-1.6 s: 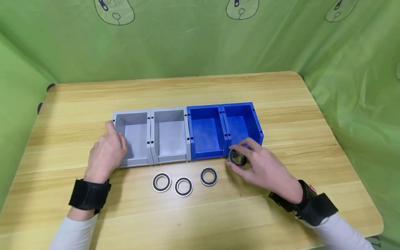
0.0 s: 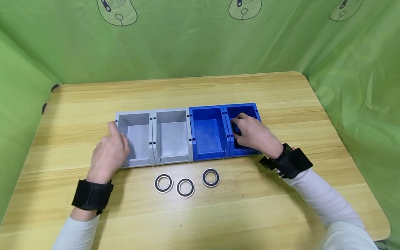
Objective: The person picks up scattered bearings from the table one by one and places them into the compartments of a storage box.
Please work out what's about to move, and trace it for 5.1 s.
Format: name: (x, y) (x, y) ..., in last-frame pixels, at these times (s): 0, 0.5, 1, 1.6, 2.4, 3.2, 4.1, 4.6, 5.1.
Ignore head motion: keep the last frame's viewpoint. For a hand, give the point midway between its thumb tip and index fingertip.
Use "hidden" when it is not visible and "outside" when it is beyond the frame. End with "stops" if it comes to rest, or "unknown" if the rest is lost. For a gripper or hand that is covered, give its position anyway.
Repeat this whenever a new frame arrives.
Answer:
black and silver ring bearing: (211, 178) (211, 178) (211, 178) (210, 179) (210, 178) (211, 171) (212, 139) (209, 125) (205, 126)
right hand: (234, 127) (235, 128) (218, 144) (208, 181) (206, 181) (207, 173) (207, 140) (204, 126) (201, 126)

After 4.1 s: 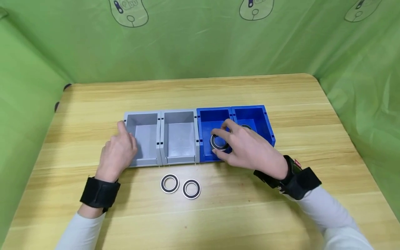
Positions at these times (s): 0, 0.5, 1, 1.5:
black and silver ring bearing: (219, 141) (217, 127) (212, 127) (210, 130)
right hand: (214, 142) (211, 127) (208, 127) (207, 130)

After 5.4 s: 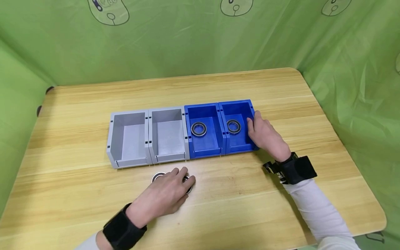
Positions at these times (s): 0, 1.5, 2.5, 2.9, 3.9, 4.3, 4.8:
black and silver ring bearing: (184, 185) (172, 148) (172, 133) stops
left hand: (191, 188) (181, 150) (177, 135) (177, 136) (175, 134) (172, 136) (164, 170)

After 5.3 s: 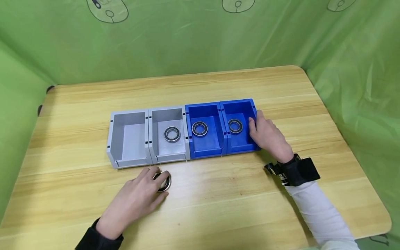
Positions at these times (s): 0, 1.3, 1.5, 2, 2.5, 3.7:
black and silver ring bearing: (162, 181) (160, 179) (154, 175) (138, 157) (126, 142) (135, 136)
left hand: (169, 184) (168, 181) (164, 175) (149, 158) (139, 142) (141, 137)

